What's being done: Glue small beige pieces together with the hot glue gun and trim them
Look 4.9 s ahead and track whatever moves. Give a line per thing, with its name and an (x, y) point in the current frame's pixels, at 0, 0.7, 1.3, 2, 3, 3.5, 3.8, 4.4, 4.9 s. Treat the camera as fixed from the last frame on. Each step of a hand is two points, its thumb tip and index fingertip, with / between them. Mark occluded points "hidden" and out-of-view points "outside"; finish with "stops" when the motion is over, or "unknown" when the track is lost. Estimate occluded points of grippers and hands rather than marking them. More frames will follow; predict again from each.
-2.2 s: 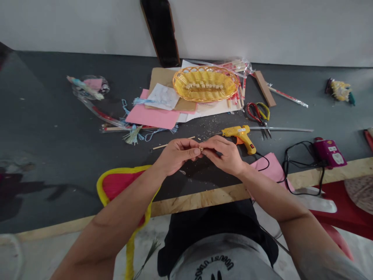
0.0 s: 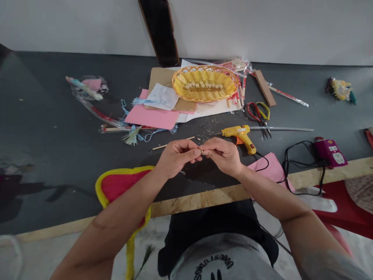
yellow hot glue gun: (240, 135) (240, 135) (240, 135) (240, 135) (240, 135) (240, 135) (241, 135) (246, 124) (234, 134)
cluster of small beige pieces: (202, 152) (202, 148) (200, 147) (201, 148) (200, 149) (192, 139) stops
left hand: (203, 152)/(199, 156) (200, 145)/(200, 152) (202, 148)/(201, 146) (200, 149)/(201, 148) (200, 146)/(199, 152) (194, 138)/(190, 142) (193, 139)/(190, 139) stops
right hand: (203, 153)/(199, 152) (204, 149)/(200, 150) (203, 150)/(202, 144) (201, 149)/(204, 150) (202, 151)/(199, 150) (218, 142)/(212, 135) (246, 140)/(244, 138) (240, 140)/(240, 132) (239, 140)/(229, 141)

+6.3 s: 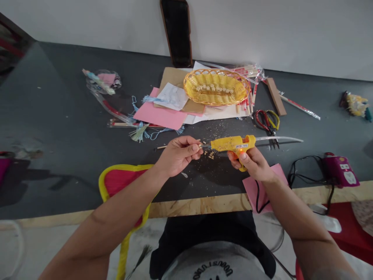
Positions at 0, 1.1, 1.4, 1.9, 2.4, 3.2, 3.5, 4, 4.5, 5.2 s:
yellow hot glue gun: (235, 146) (235, 146) (235, 146) (243, 138) (248, 137) stops
cluster of small beige pieces: (200, 145) (200, 145) (199, 144) (197, 141) (201, 145) (200, 145) (201, 146) (206, 152) (206, 155) (207, 155)
left hand: (201, 148)/(197, 146) (201, 147)/(197, 145) (200, 146)/(198, 145) (199, 143)/(195, 143) (201, 148)/(199, 146) (202, 147)/(200, 146) (202, 148)/(200, 146) (207, 152)/(206, 151) (208, 155)/(205, 156) (209, 157)/(205, 156)
right hand: (241, 153)/(232, 159) (239, 153)/(233, 160) (240, 154)/(231, 158) (249, 142)/(244, 141) (248, 142)/(250, 139) (212, 156)/(210, 157) stops

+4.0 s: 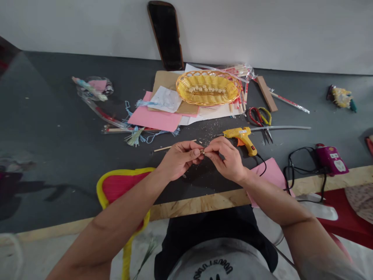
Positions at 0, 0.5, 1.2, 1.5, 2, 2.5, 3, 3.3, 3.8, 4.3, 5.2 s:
left hand: (202, 151)/(202, 151) (204, 154)/(201, 155) (205, 155)/(201, 156) (205, 153)/(202, 155) (205, 154)/(200, 156) (204, 155)/(200, 158) (205, 155)/(202, 157) (206, 154)/(201, 158) (205, 153)/(201, 159) (205, 156)/(203, 159) (203, 150)/(200, 154)
right hand: (207, 152)/(205, 155) (206, 153)/(204, 156) (208, 152)/(204, 156) (208, 153)/(204, 155) (207, 154)/(203, 152) (205, 156)/(204, 157) (204, 159)/(205, 154) (205, 158)/(203, 155) (204, 158)/(203, 156) (205, 159)/(204, 154) (233, 135)/(229, 128)

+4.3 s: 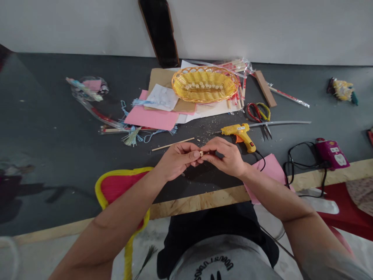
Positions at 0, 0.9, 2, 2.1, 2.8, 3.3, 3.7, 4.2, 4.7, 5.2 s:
yellow hot glue gun: (240, 133) (240, 133) (240, 130) (243, 126) (237, 140) (232, 142) stops
cluster of small beige pieces: (201, 153) (199, 148) (196, 147) (197, 147) (198, 147) (198, 147) (198, 147) (198, 147) (197, 147) (196, 143)
left hand: (202, 154)/(200, 157) (201, 148)/(197, 152) (196, 147)/(196, 150) (197, 148)/(197, 150) (198, 147)/(197, 150) (198, 147)/(197, 151) (198, 148)/(197, 152) (199, 147)/(197, 151) (198, 146)/(197, 151) (197, 144)/(194, 148)
right hand: (202, 157)/(201, 152) (230, 132)/(226, 125) (242, 135)/(245, 136) (244, 133)/(246, 133) (242, 148)/(234, 156) (237, 151)/(232, 158) (236, 151)/(232, 159) (236, 151)/(234, 159) (235, 152)/(232, 159) (241, 143)/(230, 152)

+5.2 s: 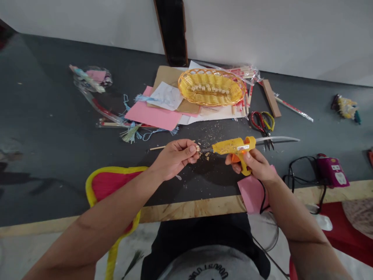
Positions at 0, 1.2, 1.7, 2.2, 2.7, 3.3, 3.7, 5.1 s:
yellow hot glue gun: (237, 149) (244, 141) stops
cluster of small beige pieces: (198, 148) (193, 147) (198, 152) (199, 154) (200, 154) (202, 156) stops
left hand: (198, 149)/(195, 152) (194, 148)/(190, 153) (198, 153)/(195, 156) (200, 154)/(196, 158) (201, 156)/(198, 156) (204, 159)/(200, 158) (205, 160)/(199, 160) (203, 156)/(200, 159)
right hand: (244, 153)/(231, 161) (202, 143)/(202, 144) (209, 150)/(205, 154) (205, 153)/(202, 155) (207, 153)/(203, 152) (204, 156)/(202, 157) (203, 158)/(202, 161) (202, 161)/(201, 158)

